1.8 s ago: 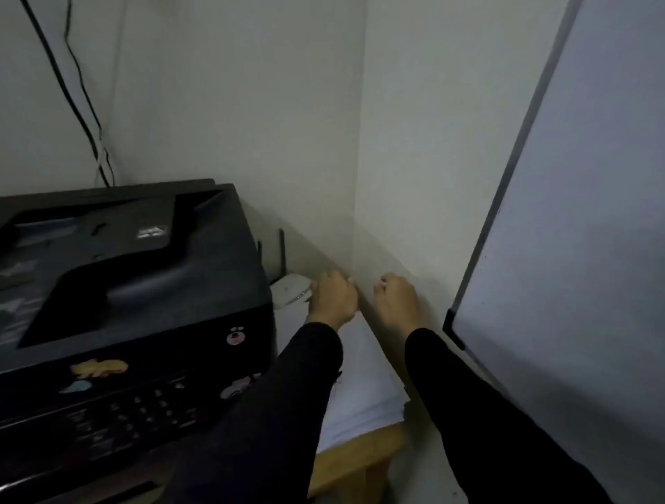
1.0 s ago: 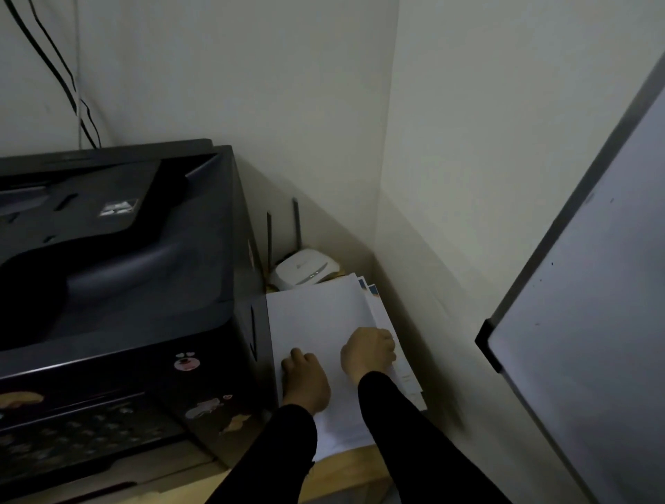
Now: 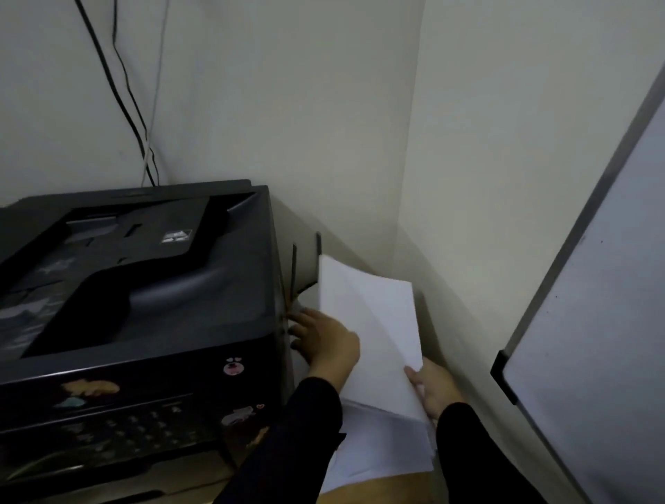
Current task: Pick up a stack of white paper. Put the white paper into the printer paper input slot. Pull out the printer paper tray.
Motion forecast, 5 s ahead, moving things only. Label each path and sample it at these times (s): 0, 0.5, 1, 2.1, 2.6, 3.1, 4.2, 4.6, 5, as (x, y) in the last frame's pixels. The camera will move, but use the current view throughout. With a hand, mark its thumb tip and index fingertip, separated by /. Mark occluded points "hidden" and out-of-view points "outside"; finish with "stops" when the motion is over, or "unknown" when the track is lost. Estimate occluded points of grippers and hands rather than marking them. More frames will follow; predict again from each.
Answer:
stack of white paper: (372, 338) (302, 226) outside outside outside outside outside stops
black printer paper tray with blue guides: (114, 483) (114, 483) (114, 483) (114, 483) (114, 483) (114, 483) (114, 483) (114, 483) (101, 502)
left hand: (341, 335)/(298, 313) (255, 182)/(261, 187) outside outside outside outside outside outside (1, 492)/(80, 495)
right hand: (406, 376)/(403, 364) (361, 246)/(357, 248) (123, 183)/(151, 174) (10, 200)/(17, 182) (3, 194)/outside outside (31, 457)/(58, 416) (121, 478)/(141, 498) (139, 464)/(145, 471)

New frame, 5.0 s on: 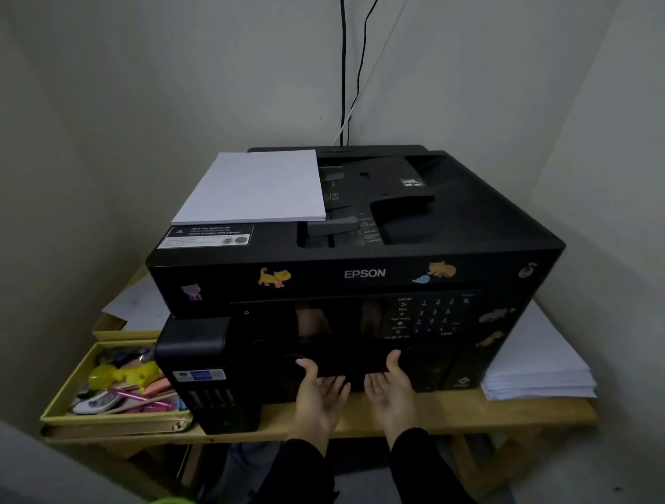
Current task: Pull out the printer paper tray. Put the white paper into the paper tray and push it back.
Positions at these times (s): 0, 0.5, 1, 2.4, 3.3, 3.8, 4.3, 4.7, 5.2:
stack of white paper: (257, 185) (257, 185) (257, 185) (257, 185) (257, 185) (259, 183) (258, 183) (264, 143) (251, 90)
black printer paper tray with blue guides: (351, 374) (358, 391) (357, 395) outside outside stops
left hand: (306, 351)/(334, 368) (321, 363)/(344, 394) (337, 374)/(299, 372) outside (300, 280)/(263, 267) (226, 192)/(200, 190) (226, 198)/(220, 206) (223, 149)/(221, 159) (200, 130)/(194, 137)
right hand: (390, 349)/(374, 360) (393, 365)/(379, 394) (380, 367)/(396, 367) outside (361, 251)/(362, 289) (321, 179)/(313, 186) (307, 175)/(312, 175) (320, 149)/(330, 153) (305, 144)/(318, 128)

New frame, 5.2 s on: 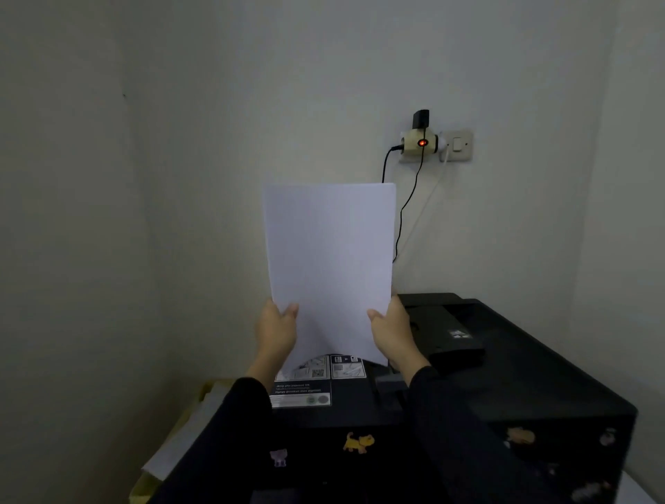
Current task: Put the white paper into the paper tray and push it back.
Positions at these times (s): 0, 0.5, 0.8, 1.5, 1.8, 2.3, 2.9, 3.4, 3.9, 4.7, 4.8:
stack of white paper: (331, 270) (331, 271) (352, 276) outside outside outside outside outside outside outside outside
left hand: (293, 301)/(284, 304) (292, 318)/(285, 324) (299, 308)/(293, 309) outside outside outside outside outside outside outside outside
right hand: (373, 309)/(380, 294) (375, 315)/(376, 306) (407, 309)/(402, 311) outside outside outside outside outside outside outside outside

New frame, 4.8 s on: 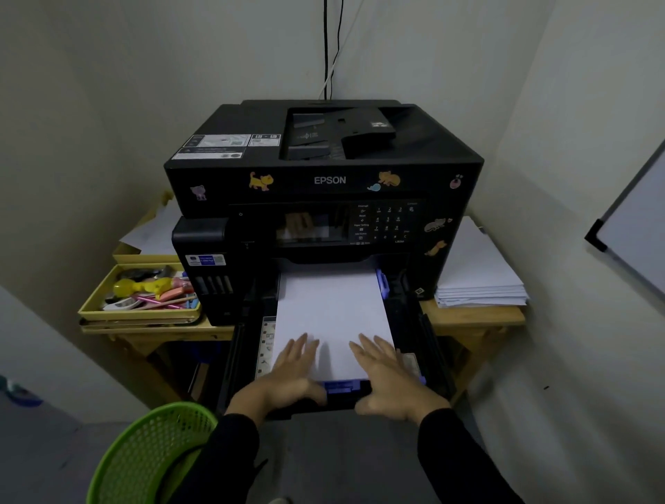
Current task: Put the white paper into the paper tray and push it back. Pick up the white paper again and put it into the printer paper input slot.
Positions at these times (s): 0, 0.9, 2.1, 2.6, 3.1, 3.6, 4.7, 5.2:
stack of white paper: (332, 321) (329, 294) hidden hidden hidden hidden hidden hidden
stack of white paper: (474, 259) (474, 259) (474, 259) (474, 259) (474, 259) (474, 259) (491, 214) (511, 117)
black printer paper tray with blue guides: (336, 341) (332, 306) (338, 274) (333, 269) (341, 271) (341, 271) (341, 271) hidden
left hand: (329, 399)/(317, 334) (306, 334)/(312, 293) (294, 256)/(278, 288) (310, 256)/(271, 280) (416, 281)/(404, 300) (472, 269)/(461, 269) (486, 223)/(473, 220) unknown
right hand: (353, 405)/(352, 337) (360, 333)/(349, 293) (389, 245)/(384, 266) (397, 239)/(389, 264) (465, 277)/(453, 287) (512, 267)/(513, 272) (520, 238)/(516, 242) (539, 156)/(542, 158)

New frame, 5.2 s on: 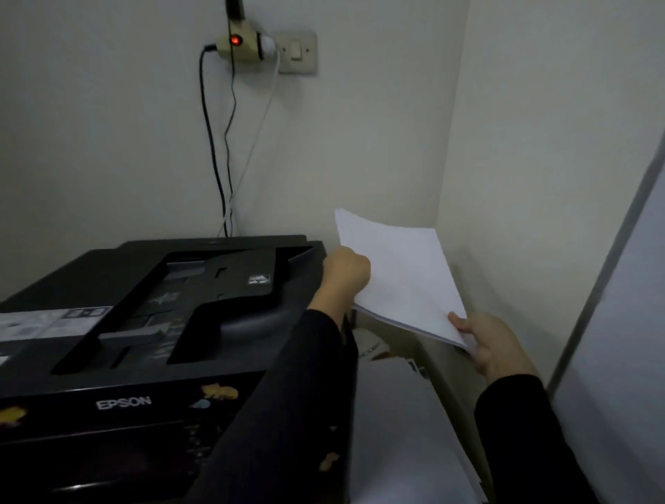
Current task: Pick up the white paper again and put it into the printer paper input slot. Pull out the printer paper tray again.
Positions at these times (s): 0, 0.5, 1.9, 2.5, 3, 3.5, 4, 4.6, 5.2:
stack of white paper: (400, 279) (196, 260) (72, 197) (53, 199) (62, 287) (68, 296) stops
right hand: (445, 320)/(447, 326) (256, 257)/(270, 258) (134, 245)/(158, 225) (128, 237)/(120, 232) (128, 278)/(113, 280) (117, 287)/(129, 283) (123, 291)/(136, 259) outside outside

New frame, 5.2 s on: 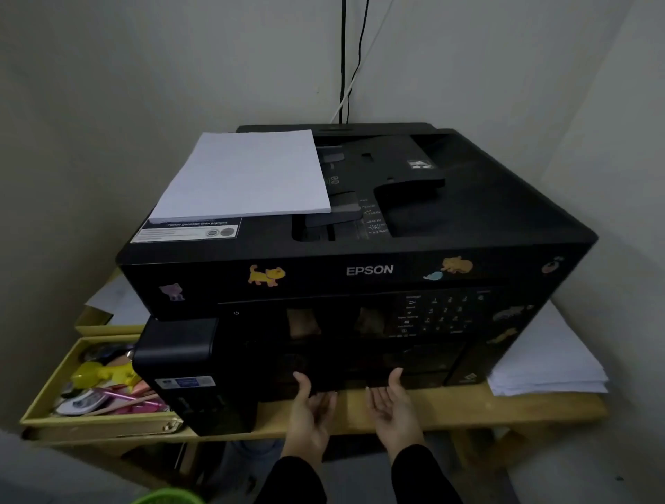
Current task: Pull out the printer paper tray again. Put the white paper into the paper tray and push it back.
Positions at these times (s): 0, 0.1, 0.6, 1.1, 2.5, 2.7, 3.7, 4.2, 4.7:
black printer paper tray with blue guides: (351, 385) (352, 383) (356, 398) (356, 404) outside outside outside hidden hidden
left hand: (305, 364)/(327, 374) (304, 366)/(328, 373) (309, 376)/(343, 389) (344, 388)/(302, 383) outside outside (330, 355)/(289, 328) (199, 180)/(179, 175) (213, 182)/(186, 180)
right hand: (393, 365)/(376, 374) (393, 366)/(377, 373) (391, 371)/(382, 396) (393, 396)/(408, 392) outside outside (384, 322)/(386, 340) (330, 168)/(330, 175) (304, 159)/(310, 157)

